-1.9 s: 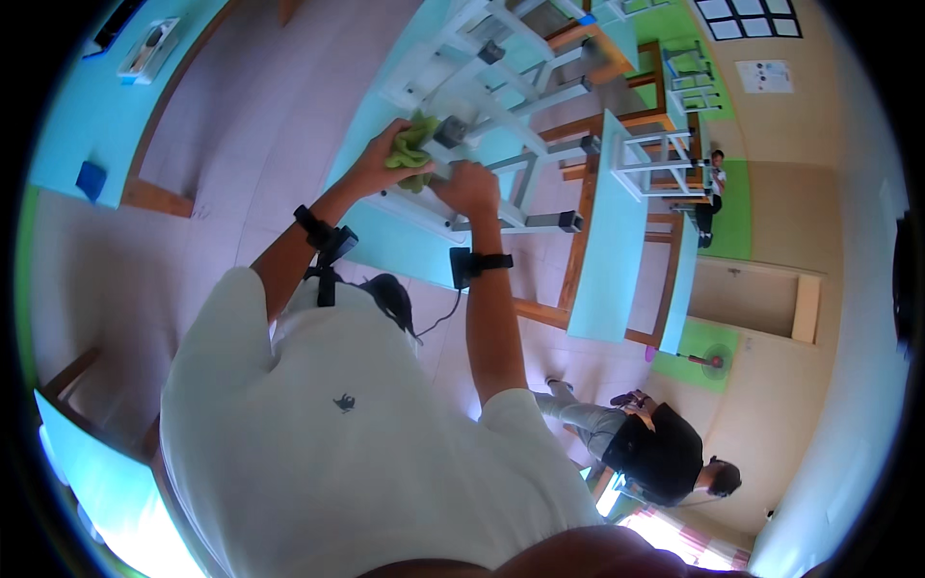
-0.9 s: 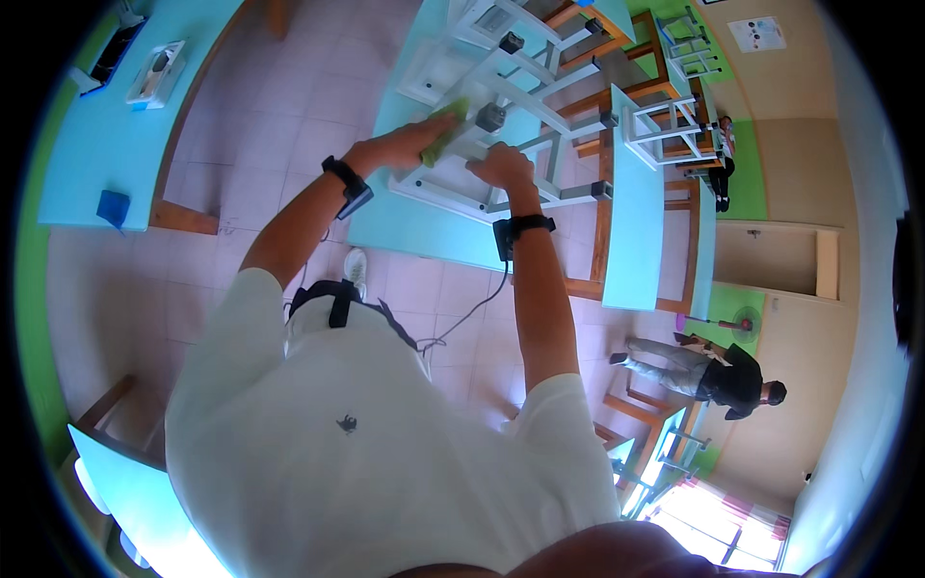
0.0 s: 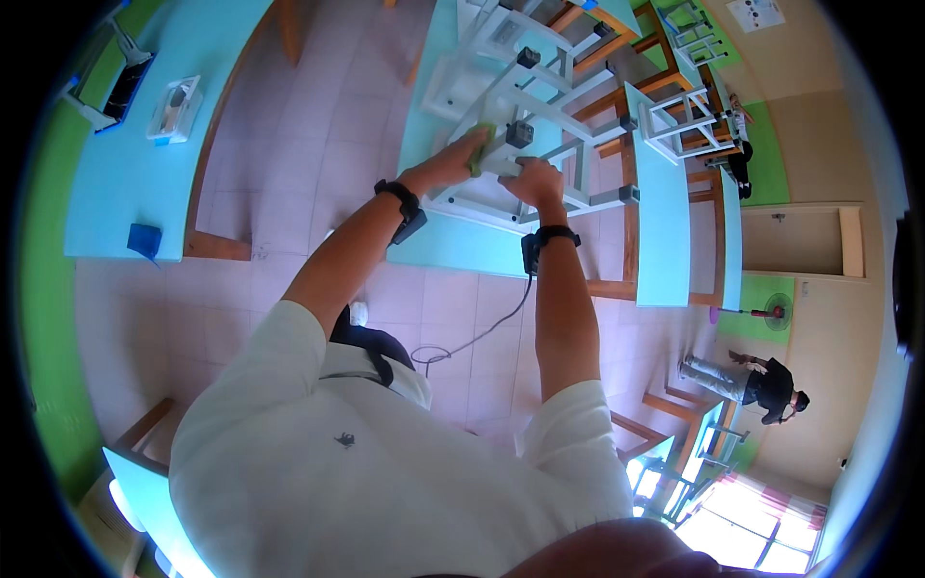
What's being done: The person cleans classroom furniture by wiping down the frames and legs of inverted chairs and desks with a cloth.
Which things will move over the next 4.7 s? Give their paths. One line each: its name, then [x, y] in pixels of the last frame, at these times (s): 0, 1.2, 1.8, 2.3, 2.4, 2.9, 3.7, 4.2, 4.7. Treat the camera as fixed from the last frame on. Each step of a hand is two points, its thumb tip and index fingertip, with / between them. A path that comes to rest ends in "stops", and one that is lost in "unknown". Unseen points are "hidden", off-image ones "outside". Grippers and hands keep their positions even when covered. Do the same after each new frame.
green cleaning cloth: [481, 147] [487, 150] [492, 152] [478, 172] [483, 177] [492, 172] [502, 219] [546, 216] [536, 206]
left hand: [476, 164]/[491, 136] [467, 158]/[494, 150] [466, 160]/[496, 151] [469, 166]/[488, 172] [468, 163]/[490, 172] [486, 168]/[504, 166] [443, 167]/[475, 158] [498, 177]/[513, 165] [499, 180]/[515, 166]
right hand: [504, 184]/[518, 170] [507, 199]/[537, 191] [517, 198]/[542, 188] [508, 211]/[534, 193] [509, 215]/[535, 196] [521, 192]/[541, 169] [529, 226]/[538, 219] [570, 198]/[570, 209] [534, 200]/[546, 202]

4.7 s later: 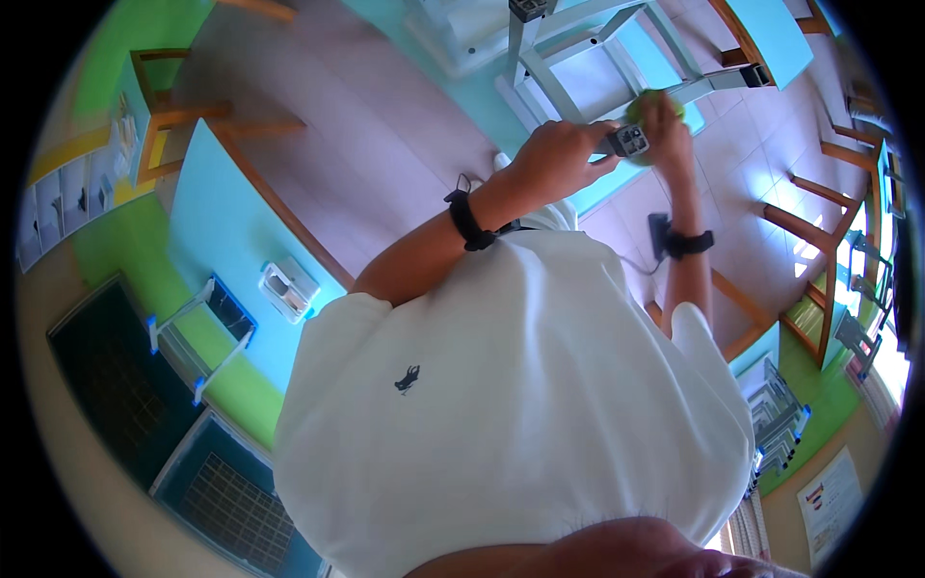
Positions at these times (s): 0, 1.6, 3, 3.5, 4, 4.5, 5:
green cleaning cloth: [650, 110] [532, 185] outside outside [422, 9] [472, 49] [464, 41]
left hand: [615, 161]/[615, 129] [523, 138]/[538, 119] outside outside outside outside outside
right hand: [645, 108]/[654, 93] [544, 173]/[547, 163] outside outside [416, 13]/outside [465, 43]/[497, 42] [443, 36]/[475, 30]

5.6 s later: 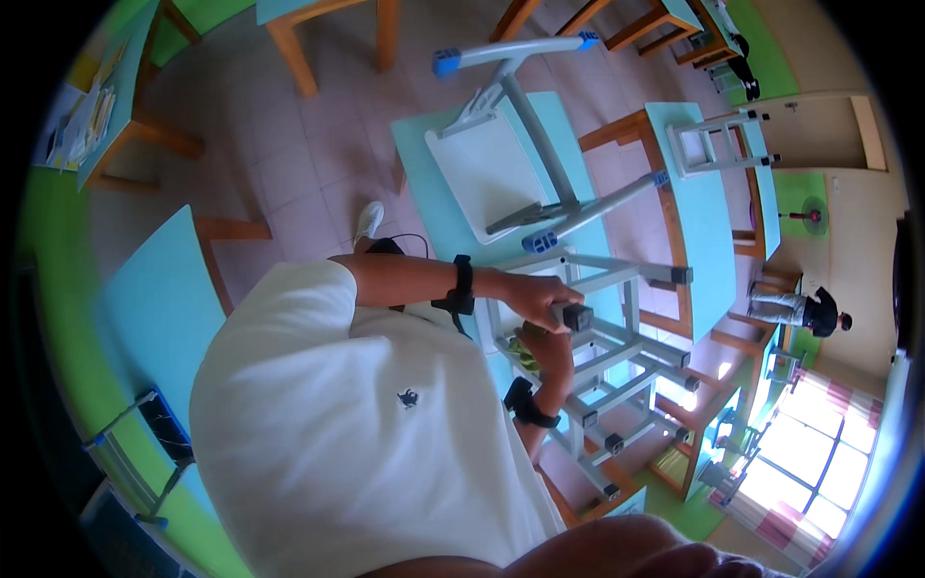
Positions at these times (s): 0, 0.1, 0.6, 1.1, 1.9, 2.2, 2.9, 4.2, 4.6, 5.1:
green cleaning cloth: [522, 350] [522, 352] [530, 332] hidden hidden hidden [535, 345] hidden hidden [542, 352]
right hand: [518, 334]/[533, 322] [517, 330]/[532, 319] [522, 331]/[549, 317] [521, 324]/[540, 318] [525, 322]/[541, 317] [525, 324]/[537, 322] [541, 334]/[549, 333] [540, 317]/[548, 329] [545, 335]/[555, 340] [537, 349]/[551, 343]

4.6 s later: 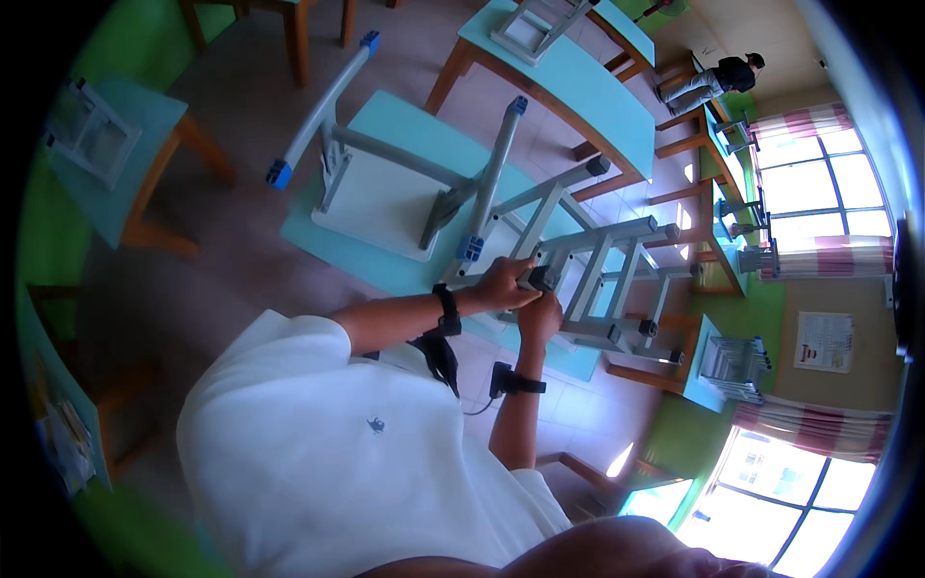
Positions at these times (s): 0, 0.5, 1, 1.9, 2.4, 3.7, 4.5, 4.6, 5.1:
green cleaning cloth: hidden [538, 307] [545, 304] [548, 311] [414, 324] [375, 134] [401, 156] stops
left hand: [538, 294]/[533, 276] [537, 294]/[535, 277] [532, 295]/[530, 279] [533, 286]/[532, 271] [404, 321]/[428, 281] [325, 171]/[342, 129] [361, 154]/[359, 140] stops
right hand: [529, 290]/[539, 286] [532, 308]/[538, 294] [527, 314]/[533, 296] [517, 339]/[528, 317] [416, 328]/[434, 302] [340, 171]/[358, 138] [390, 171]/[404, 151] [392, 171]/[406, 153] [383, 166]/[400, 143]

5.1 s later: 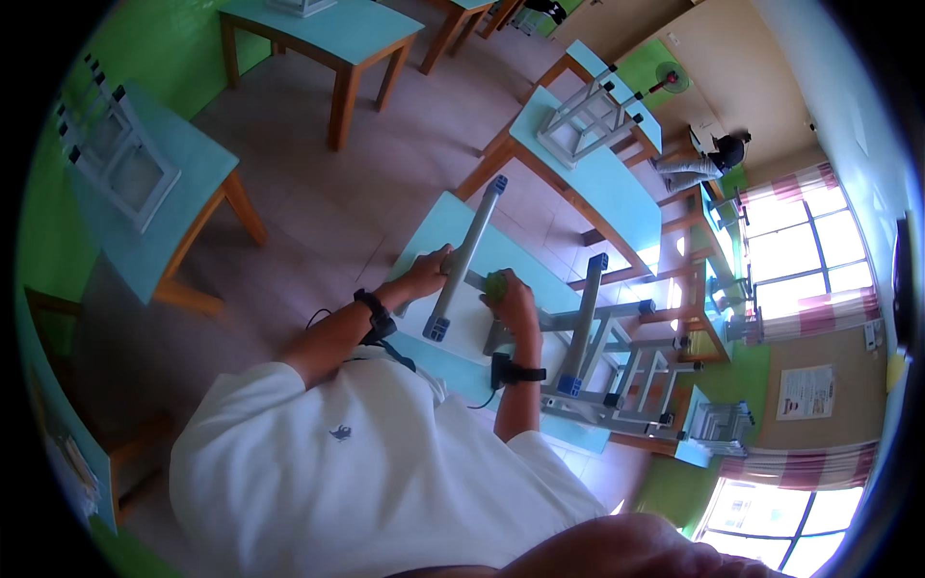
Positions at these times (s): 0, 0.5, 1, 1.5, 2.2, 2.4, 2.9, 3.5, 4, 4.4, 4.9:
green cleaning cloth: [496, 286] [476, 274] [475, 276] [510, 289] [525, 300] [516, 293] [528, 300] [525, 305] [502, 287] [530, 304] [524, 301]
left hand: [455, 269]/[452, 255] [453, 272]/[451, 258] [451, 271]/[453, 258] [451, 271]/[452, 259] [456, 268]/[452, 258] [455, 266]/[450, 259] [451, 269]/[448, 259] [453, 274]/[452, 262] [450, 284]/[457, 263] stops
right hand: [480, 293]/[495, 272] [473, 289]/[482, 266] [475, 285]/[485, 266] [506, 302]/[513, 279] [510, 312]/[523, 289] [507, 302]/[523, 283] [513, 314]/[529, 290] [509, 314]/[532, 292] [493, 306]/[504, 277] [522, 302]/[536, 290] [510, 308]/[524, 286]

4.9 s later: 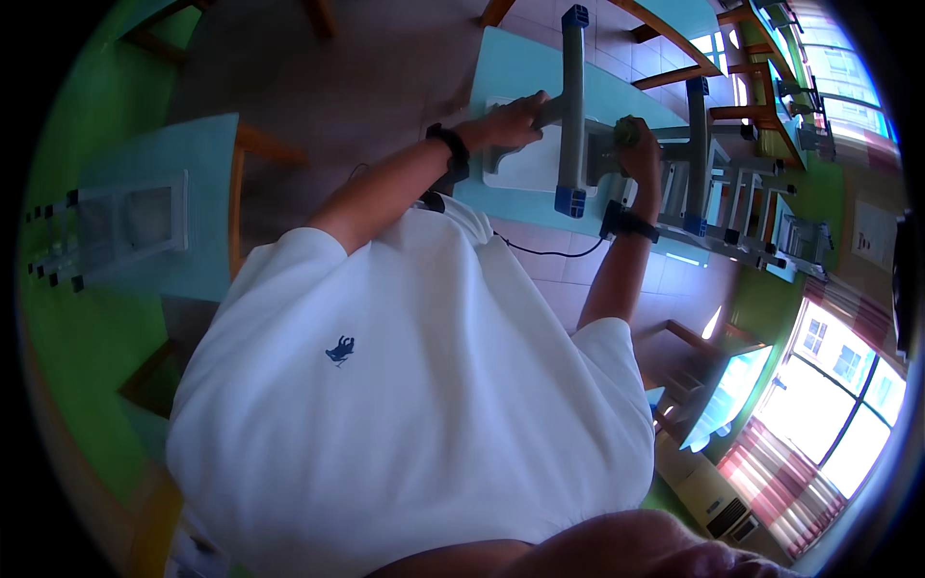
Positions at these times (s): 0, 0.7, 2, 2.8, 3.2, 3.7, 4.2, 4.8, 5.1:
green cleaning cloth: [626, 133] [585, 106] [439, 162] [175, 146] [132, 169] [122, 180] [109, 187] [102, 179] [114, 175]
left hand: [539, 135]/[547, 108] [543, 136]/[541, 107] [431, 176]/[442, 144] [173, 217]/[166, 220] [121, 274]/[129, 264] [114, 261]/[124, 254] [110, 258]/[122, 252] stops
right hand: [613, 143]/[621, 117] [566, 133]/[581, 109] [434, 171]/[428, 139] [182, 136]/[169, 132] [126, 162]/[122, 163] [119, 185]/[109, 179] [101, 194]/[96, 169] [94, 192]/[100, 168] [106, 184]/[117, 169]

